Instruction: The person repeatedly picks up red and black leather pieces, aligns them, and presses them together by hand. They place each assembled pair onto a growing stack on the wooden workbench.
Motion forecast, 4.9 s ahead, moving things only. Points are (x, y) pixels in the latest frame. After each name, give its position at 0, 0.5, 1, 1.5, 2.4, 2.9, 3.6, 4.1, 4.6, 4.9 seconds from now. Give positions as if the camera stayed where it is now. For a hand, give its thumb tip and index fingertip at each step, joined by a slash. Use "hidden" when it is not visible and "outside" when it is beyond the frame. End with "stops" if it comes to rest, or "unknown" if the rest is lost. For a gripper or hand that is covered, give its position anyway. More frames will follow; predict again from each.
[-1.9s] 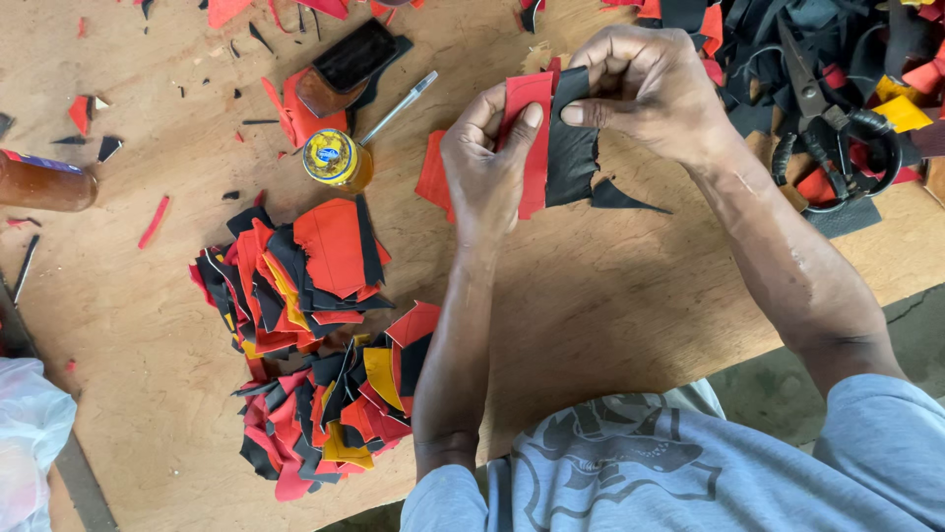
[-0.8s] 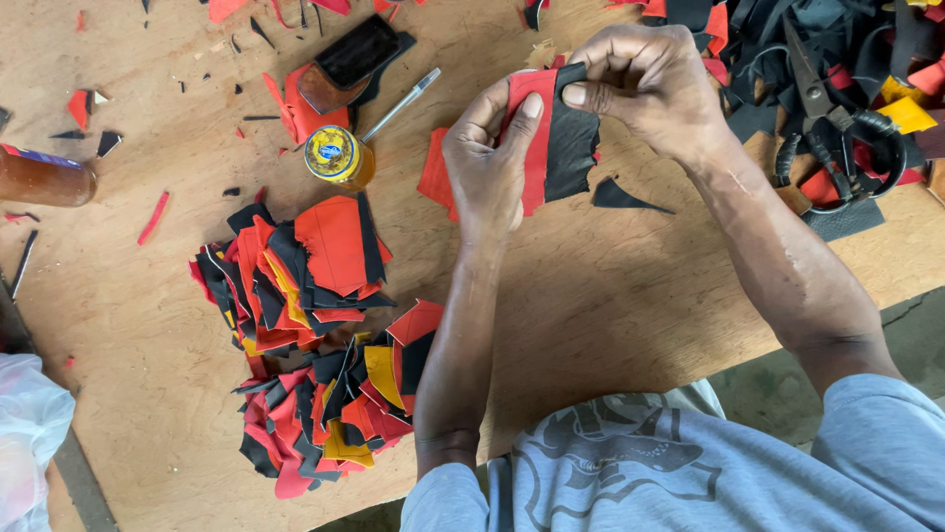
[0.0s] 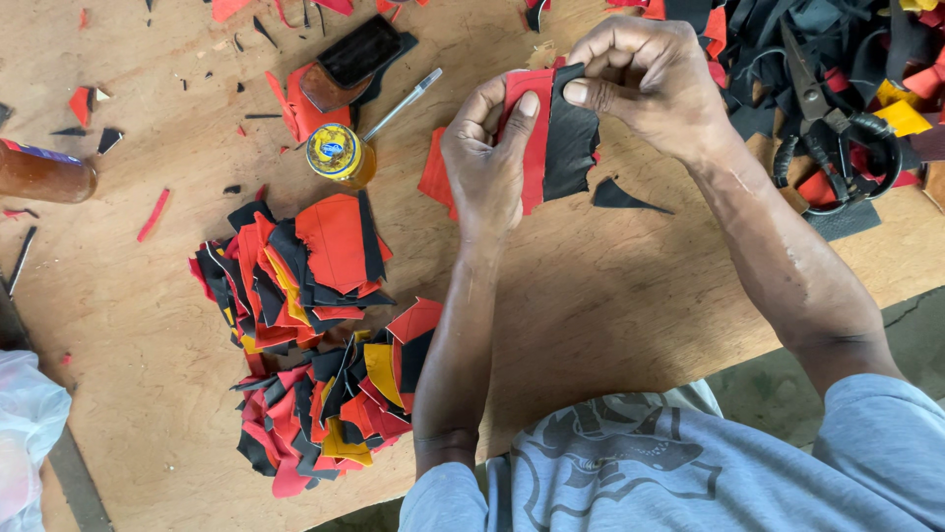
red leather strip: (533, 133) (528, 132) (528, 151) (531, 147) (535, 167) (538, 173) (548, 168) (539, 163) (534, 131) (527, 133)
wide black leather piece: (570, 136) (562, 140) (568, 150) (569, 146) (571, 164) (574, 170) (582, 165) (582, 156) (575, 181) (566, 114)
left hand: (531, 98)/(527, 80) (527, 95)/(521, 78) (533, 106)/(522, 78) (536, 106)/(521, 75) (540, 119)/(537, 102) (541, 119)/(544, 111) (550, 118)/(548, 97) (545, 118)/(545, 102) (545, 126)/(540, 102) (543, 131)/(536, 113)
right hand: (566, 88)/(573, 70) (553, 117)/(562, 73) (559, 106)/(565, 90) (561, 108)/(566, 82) (561, 108)/(564, 97) (564, 119)/(570, 107) (568, 99)/(572, 90) (567, 109)/(574, 101) (561, 114)/(577, 105) (567, 135)/(603, 141)

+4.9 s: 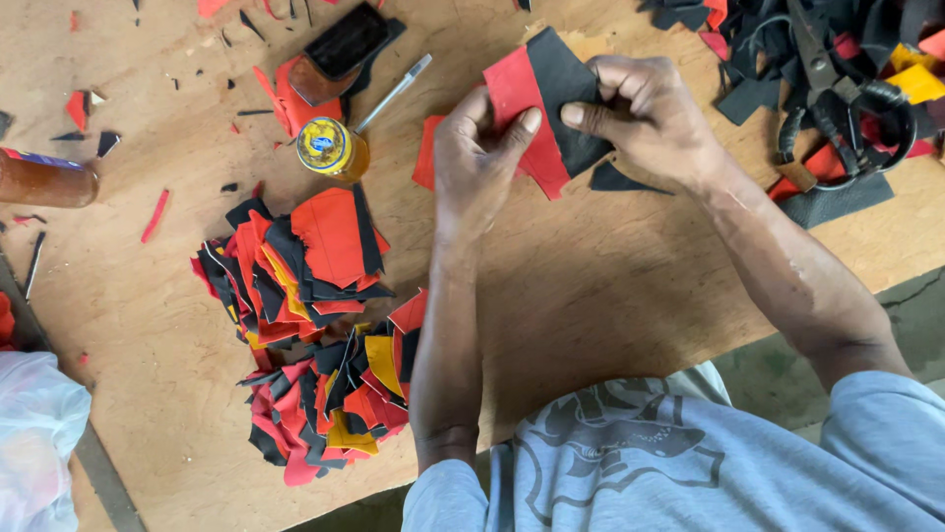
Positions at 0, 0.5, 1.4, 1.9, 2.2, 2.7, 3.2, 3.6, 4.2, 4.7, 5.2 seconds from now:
red leather strip: (523, 115) (518, 121) (544, 212) (571, 240) (574, 237) (570, 234) (571, 232) (574, 240) (585, 227) (586, 216) (573, 187)
wide black leather piece: (564, 92) (557, 98) (577, 209) (602, 255) (607, 254) (604, 262) (606, 262) (607, 261) (613, 230) (617, 218) (584, 226)
small pointed black leather scrap: (614, 179) (614, 179) (605, 194) (603, 229) (608, 226) hidden hidden hidden (613, 154) (641, 144) (641, 147)
left hand: (540, 112)/(532, 93) (539, 145)/(528, 117) (552, 233)/(536, 209) (563, 245)/(571, 196) (570, 246)/(566, 216) (567, 240)/(574, 213) (564, 244)/(572, 211) (570, 246)/(572, 216) (569, 244)/(570, 216) (571, 237)/(561, 191) (547, 220)/(523, 180)
right hand: (565, 115)/(603, 119) (574, 133)/(580, 129) (622, 205)/(622, 184) (594, 243)/(589, 228) (600, 239)/(591, 226) (598, 255)/(585, 243) (595, 257)/(602, 242) (598, 245)/(594, 238) (611, 158)/(623, 153) (643, 154)/(660, 130) (619, 205)/(601, 170)

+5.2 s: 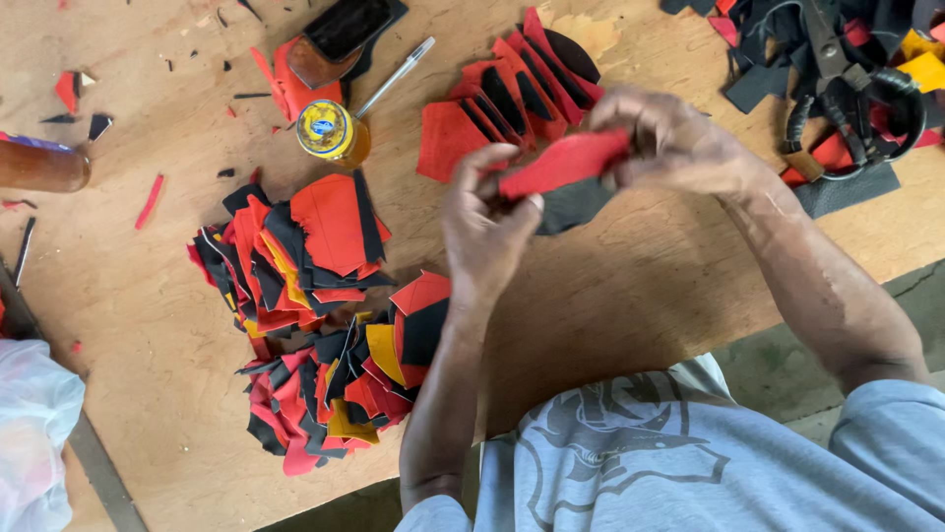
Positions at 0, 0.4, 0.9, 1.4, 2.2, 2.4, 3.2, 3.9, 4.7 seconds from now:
red leather strip: (563, 163) (470, 182) (356, 209) (366, 216) stops
wide black leather piece: (573, 204) (428, 178) (319, 215) (333, 223) stops
curved red leather piece: (563, 66) (563, 66) (563, 66) (563, 66) (588, 69) (589, 73) (585, 63) (643, 5) (506, 186)
curved dark leather strip: (573, 56) (573, 56) (573, 56) (573, 56) (596, 73) (598, 76) (595, 66) (674, 12) (524, 177)
left hand: (535, 198)/(510, 155) (436, 200)/(396, 160) (360, 256)/(319, 209) (416, 201)/(389, 173) (584, 147)/(543, 70) (572, 146)/(544, 65) (572, 137)/(549, 64) (554, 127)/(549, 52) (507, 162)/(512, 139)
right hand: (609, 182)/(591, 145) (488, 238)/(488, 178) (400, 284)/(354, 241) (474, 167)/(457, 133) (595, 116)/(593, 74) (599, 118)/(587, 79) (599, 109)/(586, 82) (648, 47)/(649, 4) (545, 177)/(516, 147)

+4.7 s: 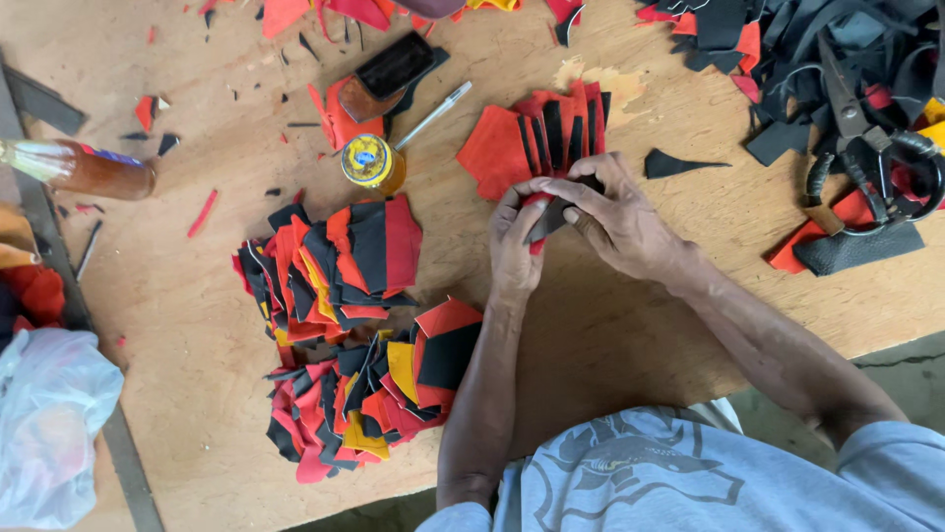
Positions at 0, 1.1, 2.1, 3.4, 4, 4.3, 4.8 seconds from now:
curved red leather piece: (534, 222) (525, 198) (543, 213) (556, 222) stops
curved dark leather strip: (552, 214) (703, 113) (583, 194) (584, 204) stops
left hand: (536, 199)/(543, 178) (532, 214)/(508, 193) (533, 185)/(526, 173) (549, 191)/(537, 178) (550, 193)/(538, 180) (549, 194)/(538, 181) (555, 197)/(551, 177)
right hand: (572, 215)/(547, 186) (717, 111)/(730, 111) (587, 187)/(585, 168) (583, 189)/(583, 177) (582, 190)/(583, 178) stops

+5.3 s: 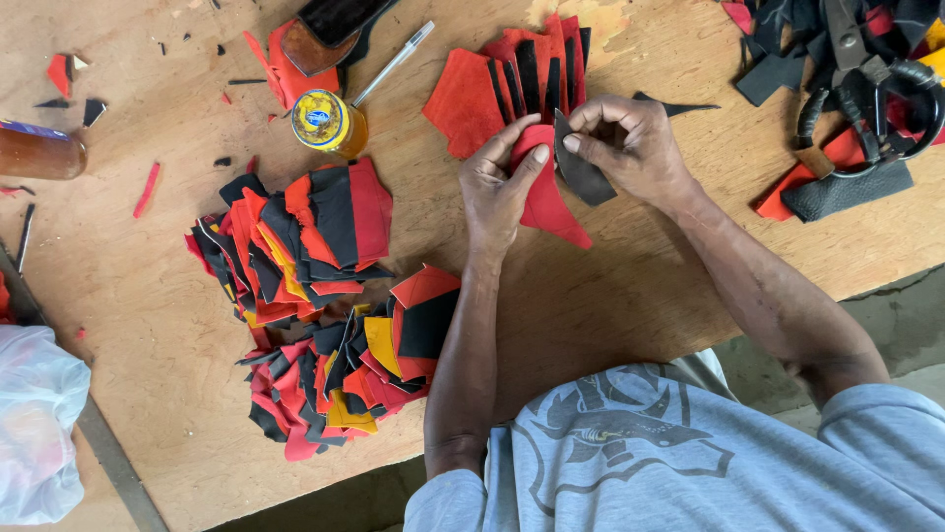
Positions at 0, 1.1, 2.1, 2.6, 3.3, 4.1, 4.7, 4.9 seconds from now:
curved red leather piece: (545, 191) (543, 181) (547, 181) (551, 190) (556, 196) (566, 203) (589, 99) (590, 93)
curved dark leather strip: (580, 164) (573, 161) (577, 166) (580, 171) (585, 179) (589, 185) (549, 87) (549, 95)
left hand: (546, 150)/(535, 117) (544, 144)/(535, 110) (546, 147)/(539, 120) (550, 147)/(550, 134) (552, 147)/(552, 136) (561, 155)/(555, 137) (527, 145)/(508, 140) (544, 153)/(524, 123)
right hand: (567, 143)/(572, 135) (563, 147)/(563, 134) (566, 145)/(568, 133) (571, 143)/(568, 135) (569, 140)/(569, 133) (580, 149)/(579, 147) (587, 156)/(574, 76) (582, 127)/(582, 86)

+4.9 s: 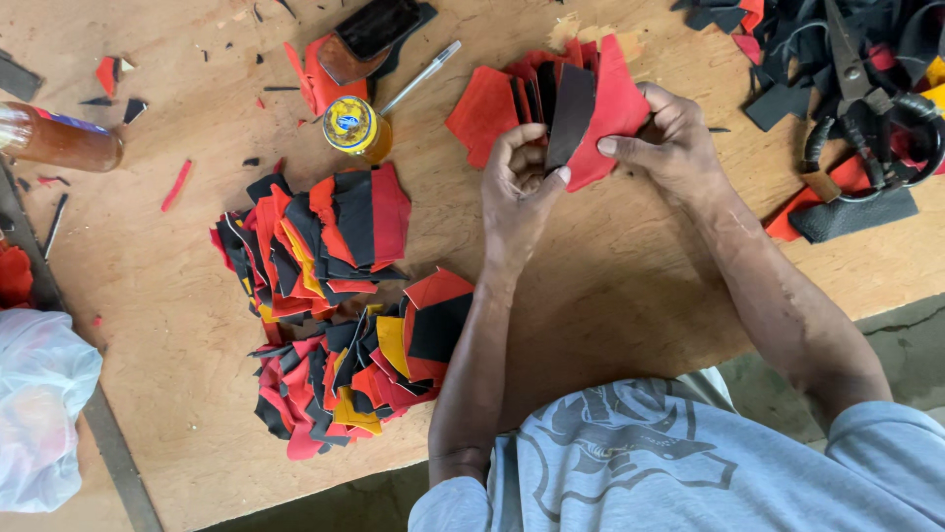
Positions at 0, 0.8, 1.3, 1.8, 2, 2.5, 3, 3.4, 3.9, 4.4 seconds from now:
curved red leather piece: (608, 115) (600, 134) (603, 133) (596, 137) (595, 143) (592, 146) (591, 162) (587, 162) (593, 173) (593, 177)
curved dark leather strip: (570, 115) (556, 133) (562, 131) (556, 138) (554, 143) (554, 143) (560, 148) (556, 147) (563, 153) (561, 159)
left hand: (563, 169)/(545, 140) (566, 168)/(557, 150) (570, 166)/(559, 150) (569, 172)/(557, 146) (568, 169)/(557, 144) (569, 169)/(558, 148) (573, 163)/(563, 134) (570, 161)/(561, 138) (569, 159)/(561, 132) (570, 152)/(563, 128)
right hand: (600, 147)/(601, 109) (584, 172)/(597, 136) (585, 170)/(602, 135) (582, 174)/(591, 135) (584, 172)/(589, 148) (584, 171)/(591, 147) (592, 161)/(598, 153) (592, 154)/(596, 141) (598, 149)/(599, 144) (599, 146)/(600, 144)

